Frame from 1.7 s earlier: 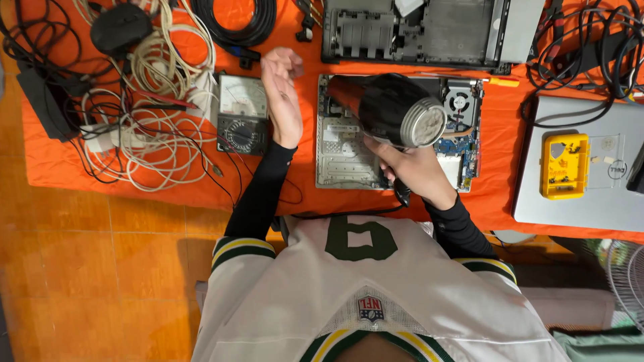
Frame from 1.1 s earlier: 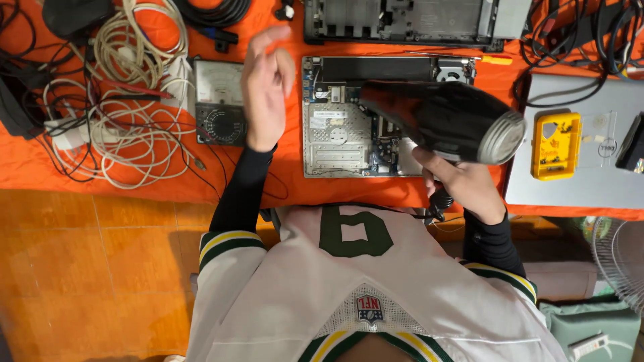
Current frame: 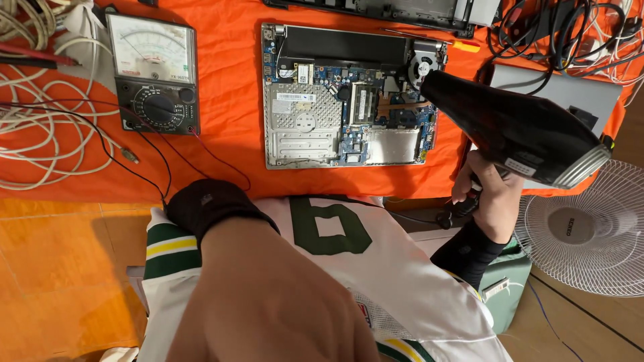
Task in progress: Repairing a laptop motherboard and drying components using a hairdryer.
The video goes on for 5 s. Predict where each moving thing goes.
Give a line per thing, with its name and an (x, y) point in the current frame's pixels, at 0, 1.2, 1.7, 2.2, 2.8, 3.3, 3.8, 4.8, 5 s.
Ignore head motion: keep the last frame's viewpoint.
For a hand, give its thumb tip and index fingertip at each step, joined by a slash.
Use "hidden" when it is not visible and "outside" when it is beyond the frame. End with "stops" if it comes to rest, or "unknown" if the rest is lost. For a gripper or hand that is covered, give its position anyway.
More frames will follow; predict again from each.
black hairdryer: (518, 131) (521, 122) (525, 116) (522, 109) (493, 136) (513, 180) (494, 206) (450, 206) (449, 208)
left hand: outside (240, 318)/(264, 281) (277, 40)/(262, 32) (292, 46)/(284, 42) (258, 28)/(272, 31) (254, 33)/(252, 30) (238, 39)/(248, 46) (228, 57)/(223, 70) (232, 61)/(226, 77)
right hand: (474, 156)/(466, 161) (478, 145)/(477, 147) (480, 139)/(479, 142) (478, 135)/(476, 140) (455, 164)/(456, 167) (473, 203)/(472, 202) (462, 228)/(466, 230) (429, 228)/(419, 213) (419, 219)/(408, 191)

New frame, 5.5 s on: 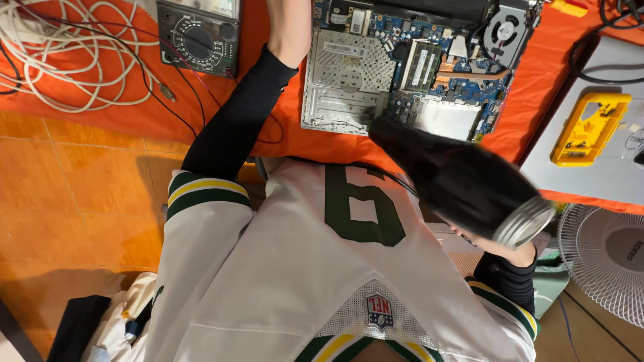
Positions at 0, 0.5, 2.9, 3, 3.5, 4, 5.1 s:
black hairdryer: (466, 184) (406, 168) (570, 166) (582, 170) (604, 167) (553, 131) (524, 110)
left hand: outside/(271, 11) outside/(279, 1) outside outside outside outside outside
right hand: (396, 173)/(388, 124) (354, 167)/(325, 112) (514, 190)/(519, 189) (522, 189)/(526, 188) (539, 181)/(540, 174) (499, 157)/(502, 161) (481, 142)/(481, 148)

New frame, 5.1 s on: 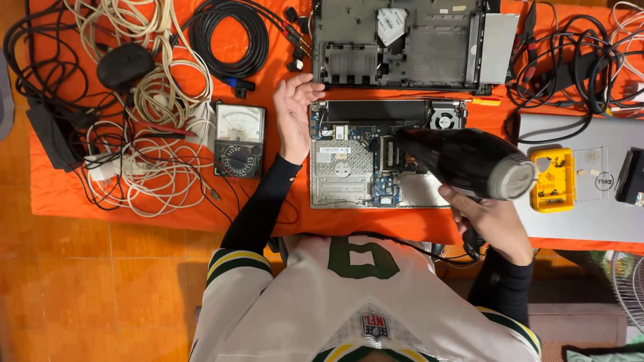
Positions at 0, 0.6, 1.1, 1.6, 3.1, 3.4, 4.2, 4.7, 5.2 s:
black hairdryer: (468, 163) (544, 153) (523, 143) (475, 140) (388, 139) (413, 155) (436, 160) (425, 159) (426, 164)
left hand: (279, 84)/(311, 79) (291, 83)/(302, 74) (313, 90)/(315, 89) (292, 87)/(308, 88) (262, 96)/(293, 77) (241, 101)/(289, 73) (273, 66)/(307, 59) (247, 36)/(345, 1) (236, 73)/(291, 137)
right hand: (445, 191)/(450, 196) (502, 176)/(505, 184) (484, 167)/(490, 174) (444, 169)/(445, 174) (374, 179)/(374, 176) (394, 191)/(400, 196) (411, 188)/(417, 193) (406, 192)/(411, 201) (405, 195)/(410, 204)

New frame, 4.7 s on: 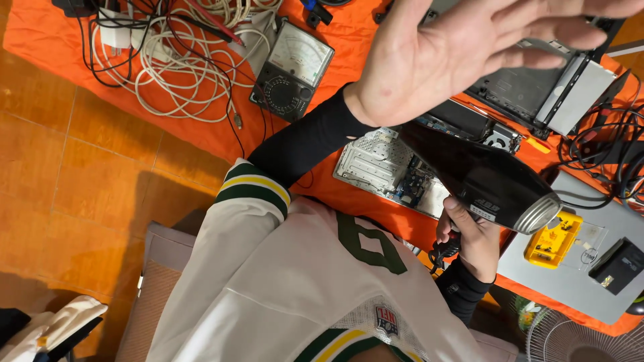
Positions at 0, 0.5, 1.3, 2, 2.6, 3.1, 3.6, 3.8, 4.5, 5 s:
black hairdryer: (485, 179) (481, 184) (491, 184) (493, 187) (495, 187) (495, 189) (498, 190) (499, 192) stops
left hand: outside outside/(428, 93) (476, 24)/(429, 109) (481, 93)/(513, 103) (489, 73)/(405, 142) (497, 36)/(417, 118) (485, 78)/(527, 54) (486, 100)/(533, 51) (485, 101)/(529, 39) (485, 97)/(520, 51)

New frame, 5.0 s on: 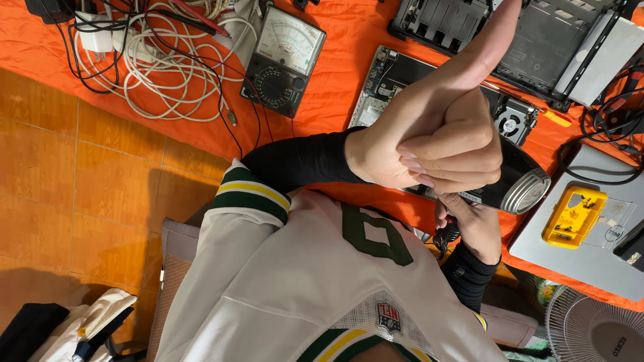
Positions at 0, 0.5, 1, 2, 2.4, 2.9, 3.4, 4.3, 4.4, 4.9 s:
black hairdryer: (508, 176) (508, 179) (507, 183) (502, 188) (500, 186) (499, 181) (507, 179) (558, 194) (557, 191) (567, 201)
left hand: (484, 87)/(528, 25) (480, 90)/(529, 14) (482, 80)/(534, 19) (480, 90)/(531, 39) (485, 57)/(514, 73) (494, 15)/(415, 124) (478, 48)/(492, 92) outside outside outside
right hand: (442, 190)/(439, 193) (440, 190)/(438, 194) (438, 189)/(435, 190) (438, 195)/(437, 197) (439, 194)/(440, 200) (444, 192)/(444, 197) (452, 191)/(455, 196) (514, 205)/(512, 211) (512, 206)/(512, 209) (522, 211)/(522, 213)

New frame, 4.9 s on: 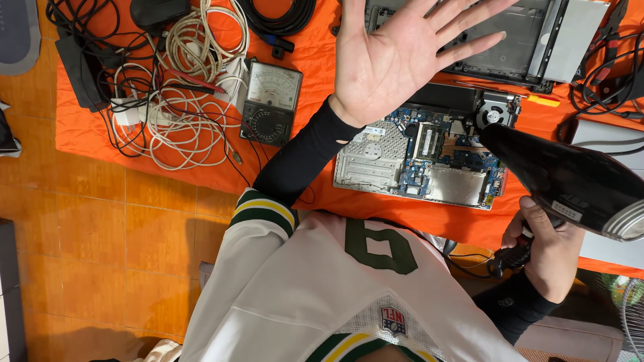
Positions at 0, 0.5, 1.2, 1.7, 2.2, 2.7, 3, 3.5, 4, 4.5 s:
black hairdryer: (572, 181) (567, 181) (562, 179) (561, 179) (561, 178) (559, 177) (557, 174) (546, 169) (540, 167) (541, 169)
left hand: outside (357, 21)/(439, 3) (371, 25)/(423, 23) (371, 27)/(426, 44) (374, 29)/(429, 30) (371, 32)/(426, 47) (376, 37)/(425, 73) (378, 33)/(418, 83) (382, 29)/(416, 84) (365, 30)/(378, 107)

